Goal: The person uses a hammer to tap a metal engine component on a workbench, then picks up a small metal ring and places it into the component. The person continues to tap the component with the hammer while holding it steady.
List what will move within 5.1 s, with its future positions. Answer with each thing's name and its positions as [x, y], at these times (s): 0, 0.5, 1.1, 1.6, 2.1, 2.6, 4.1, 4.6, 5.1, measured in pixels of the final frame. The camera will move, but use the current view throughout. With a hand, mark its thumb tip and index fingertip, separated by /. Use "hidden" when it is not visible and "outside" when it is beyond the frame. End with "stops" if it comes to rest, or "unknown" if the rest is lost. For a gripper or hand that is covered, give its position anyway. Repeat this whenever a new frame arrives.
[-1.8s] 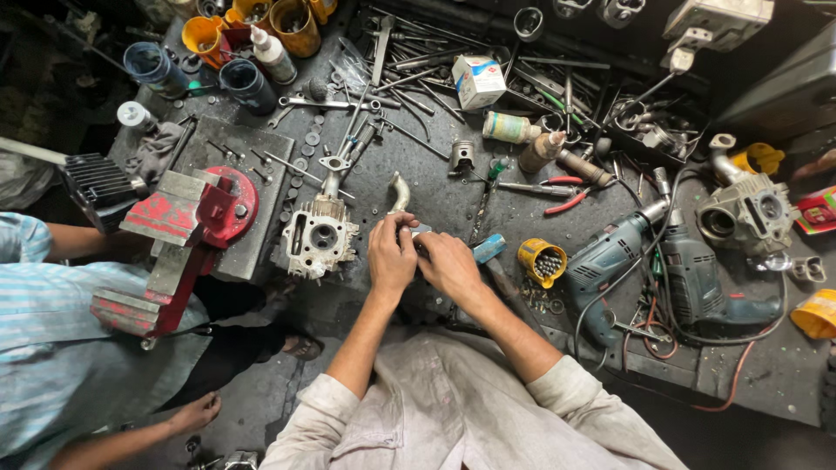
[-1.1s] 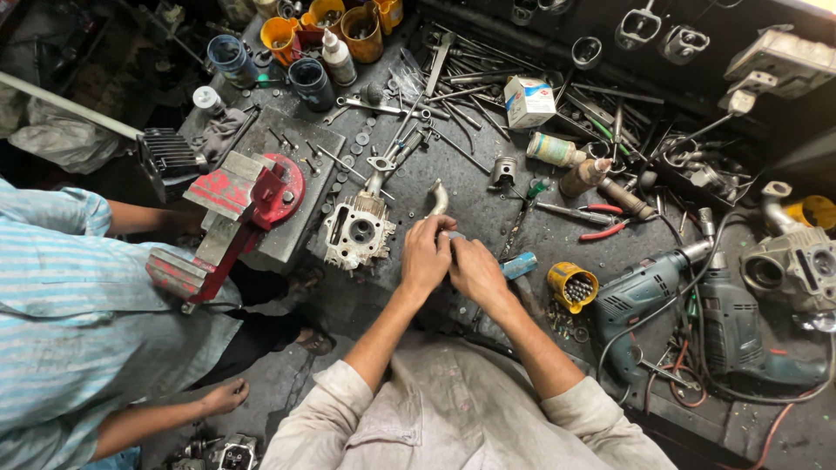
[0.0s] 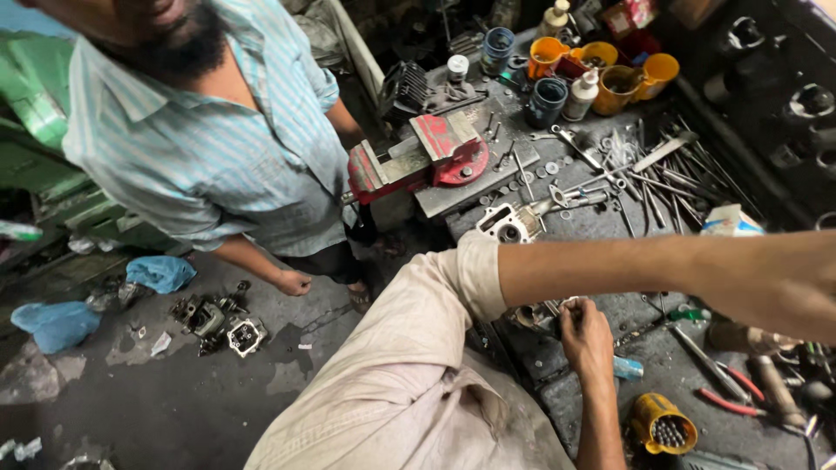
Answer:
metal cylinder head with curved pipe: [545, 313] [552, 308] [562, 303] [563, 304] [563, 304] [570, 298] stops
left hand: outside [665, 291]/[684, 271] [626, 288]/[623, 277] [623, 289]/[616, 279] [620, 289]/[609, 283] [618, 285]/[611, 283] [614, 277]/[609, 281] stops
right hand: [561, 308]/[570, 306] [563, 311]/[572, 306] [566, 318]/[575, 310] [563, 318]/[574, 308] [565, 322]/[570, 309] [570, 326]/[576, 307] [564, 324]/[572, 308] stops

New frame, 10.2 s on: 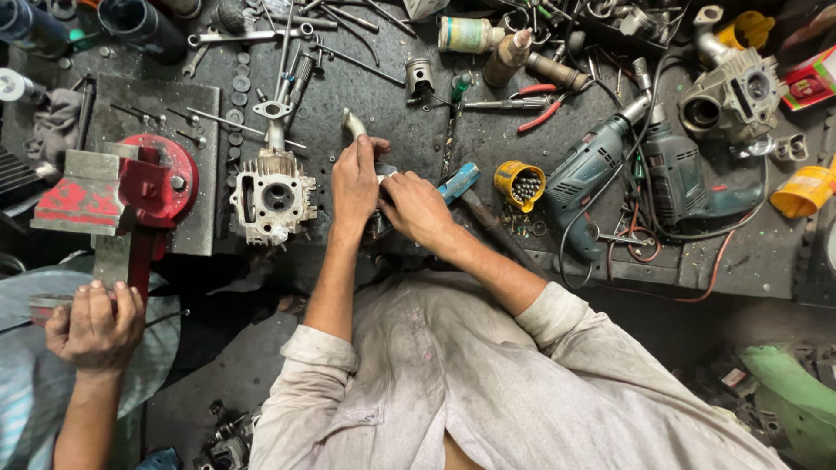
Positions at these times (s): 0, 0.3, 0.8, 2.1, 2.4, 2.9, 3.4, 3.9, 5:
right hand: [382, 206]/[386, 189] [386, 212]/[384, 191] [387, 216]/[382, 191] [387, 221]/[381, 193] [387, 219]/[380, 192] [383, 218]/[379, 191] [386, 215]/[380, 192] [384, 213]/[382, 191] [426, 155]/[426, 140]

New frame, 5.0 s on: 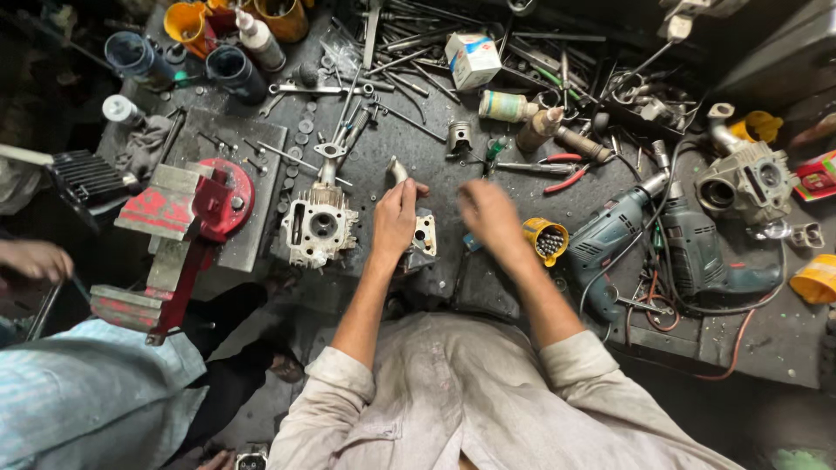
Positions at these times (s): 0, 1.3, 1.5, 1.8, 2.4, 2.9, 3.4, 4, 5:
steel chisel-like rod: [536, 167] [492, 244] [459, 253] [472, 250] [471, 243] [451, 250] [471, 241] [470, 223] [476, 241]
left hand: [409, 182]/[422, 190] [409, 180]/[418, 183] [409, 180]/[410, 175] [410, 180]/[414, 179] [410, 181]/[419, 188] stops
right hand: [461, 202]/[463, 189] [483, 253]/[487, 236] [462, 263]/[462, 242] [463, 253]/[464, 234] [463, 247]/[463, 234] [453, 258]/[454, 244] [457, 243]/[455, 226] [461, 230]/[460, 214] [461, 243]/[461, 228]

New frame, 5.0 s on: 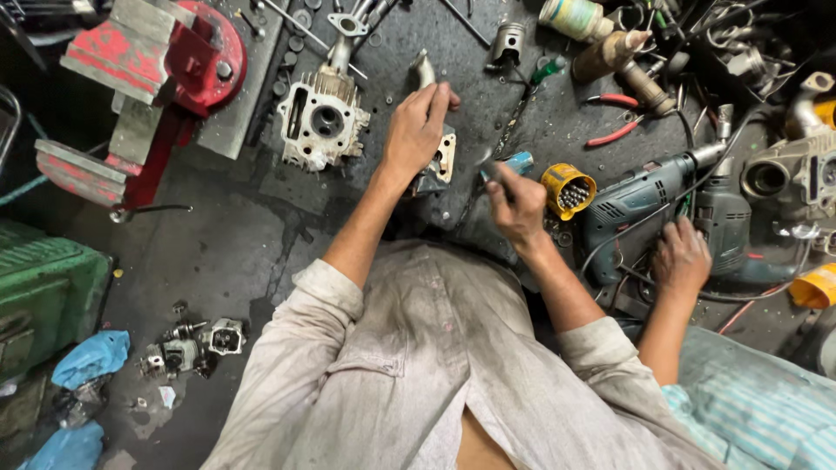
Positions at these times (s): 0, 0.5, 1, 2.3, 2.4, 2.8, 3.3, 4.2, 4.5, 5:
steel chisel-like rod: [496, 178] [475, 182] [498, 189] [486, 190] [473, 193] [482, 191] [501, 190] [477, 190] [481, 189] [471, 192]
right hand: [482, 178]/[486, 161] [475, 193]/[483, 179] [487, 191]/[491, 171] [480, 195]/[486, 177] [471, 202]/[478, 187] [478, 200]/[487, 191] [490, 196]/[493, 182] [475, 200]/[481, 187] stops

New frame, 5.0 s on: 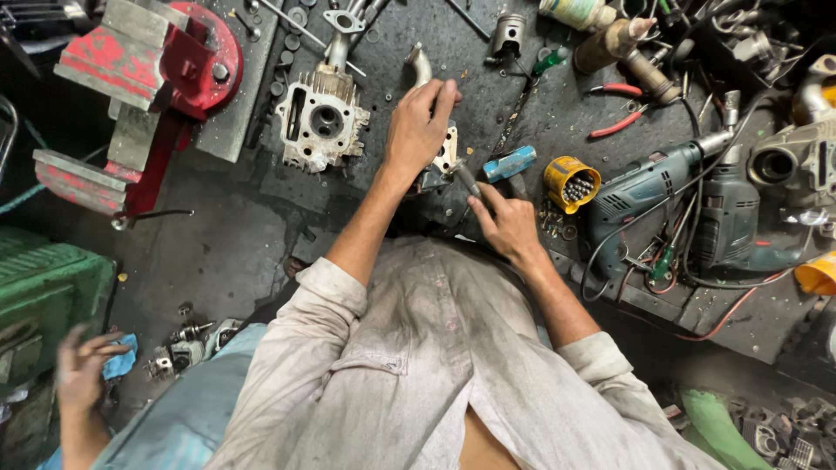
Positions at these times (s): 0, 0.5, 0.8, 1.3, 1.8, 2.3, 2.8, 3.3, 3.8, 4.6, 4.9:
metal cylinder head with curved pipe: [431, 150] [431, 151] [432, 152] [432, 150] [432, 149] [431, 151] [433, 149] [430, 140] [428, 159] [443, 235] [438, 197]
steel chisel-like rod: [474, 188] [474, 188] [474, 187] [474, 191] [475, 190] [560, 128] [578, 109] [571, 92] stops
left hand: [450, 85]/[451, 98] [450, 86]/[451, 99] [450, 84]/[451, 98] [450, 84]/[451, 98] [450, 84]/[451, 99] [452, 84]/[452, 98] [454, 85]/[454, 99] [449, 150]/[394, 96] [400, 156]/[398, 133] [415, 201]/[453, 167] [397, 103]/[440, 120]
right hand: [474, 200]/[481, 186] [476, 199]/[480, 186] [474, 198]/[478, 186] [471, 203]/[477, 190] [471, 200]/[478, 187] [551, 141]/[554, 129] [551, 122]/[568, 91] [550, 175]/[550, 163] [525, 185]/[520, 177] [542, 190]/[544, 155] [468, 235]/[466, 211]

